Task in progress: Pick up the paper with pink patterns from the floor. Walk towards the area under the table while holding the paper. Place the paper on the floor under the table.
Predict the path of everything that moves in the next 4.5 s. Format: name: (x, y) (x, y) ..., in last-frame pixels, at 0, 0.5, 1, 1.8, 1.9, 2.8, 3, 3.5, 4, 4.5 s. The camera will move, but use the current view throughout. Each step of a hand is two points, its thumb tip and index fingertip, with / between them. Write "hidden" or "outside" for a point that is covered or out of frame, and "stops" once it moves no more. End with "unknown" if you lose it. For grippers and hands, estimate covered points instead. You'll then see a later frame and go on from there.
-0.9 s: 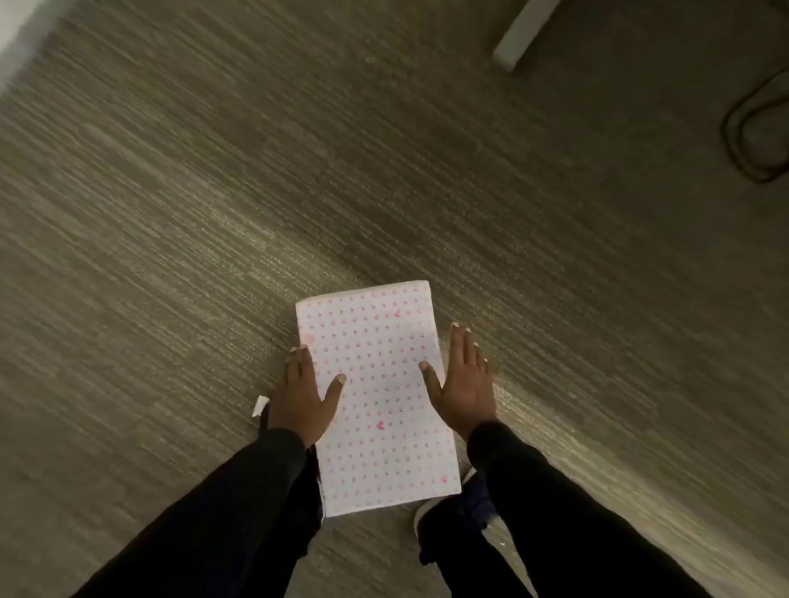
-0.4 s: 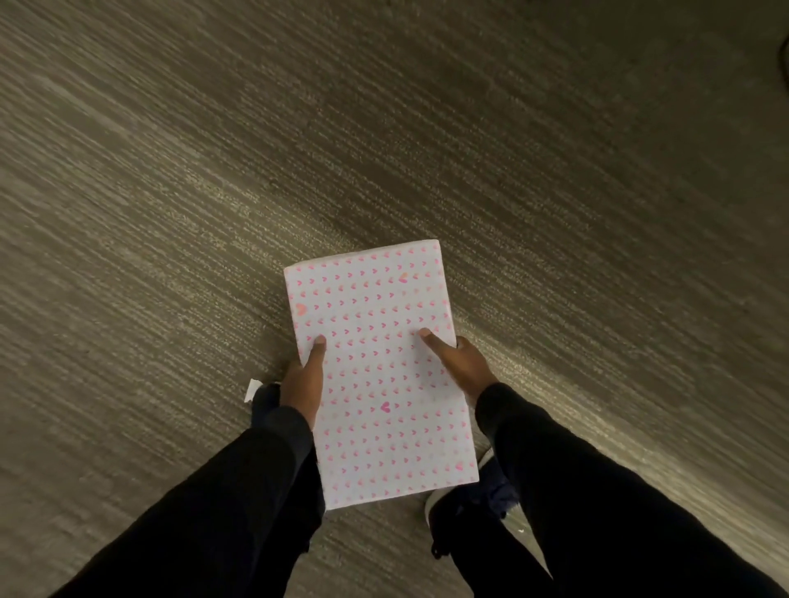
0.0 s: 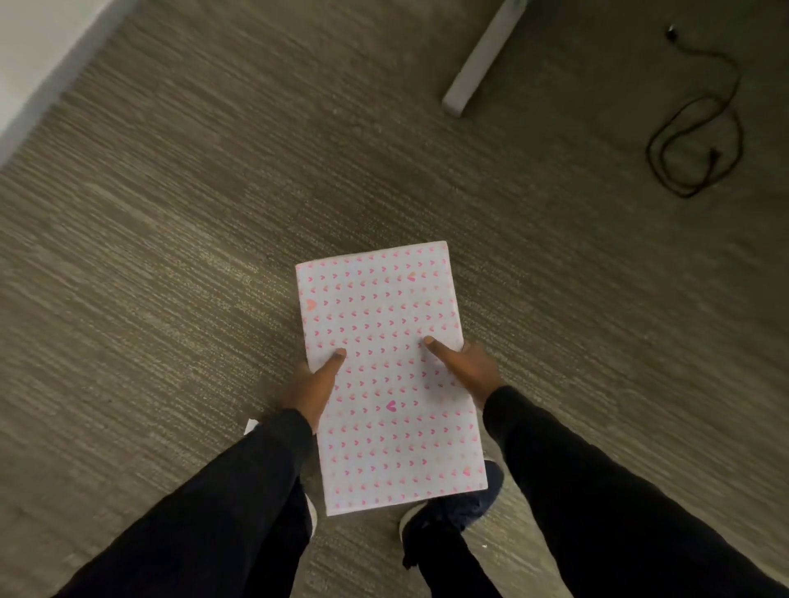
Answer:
white paper box with pink heart pattern: (388, 376) (576, 261) (549, 150) (560, 125) (560, 120) (573, 86) (577, 75) (578, 53) (582, 44) (582, 31)
left hand: (347, 347)/(340, 356) (481, 223)/(439, 256) (491, 129)/(461, 160) (536, 124)/(494, 105) (537, 123)/(495, 95) (546, 170)/(562, 111) (550, 158)/(564, 102) (528, 126)/(553, 85) (524, 99)/(542, 67) (534, 94)/(551, 67)
right hand: (429, 332)/(442, 339) (643, 186)/(631, 217) (583, 102)/(587, 129) (579, 104)/(612, 101) (576, 101)/(615, 92) (584, 89)/(610, 60) (590, 96)/(618, 72) (583, 92)/(614, 77) (583, 90)/(616, 80) (555, 110)/(591, 76)

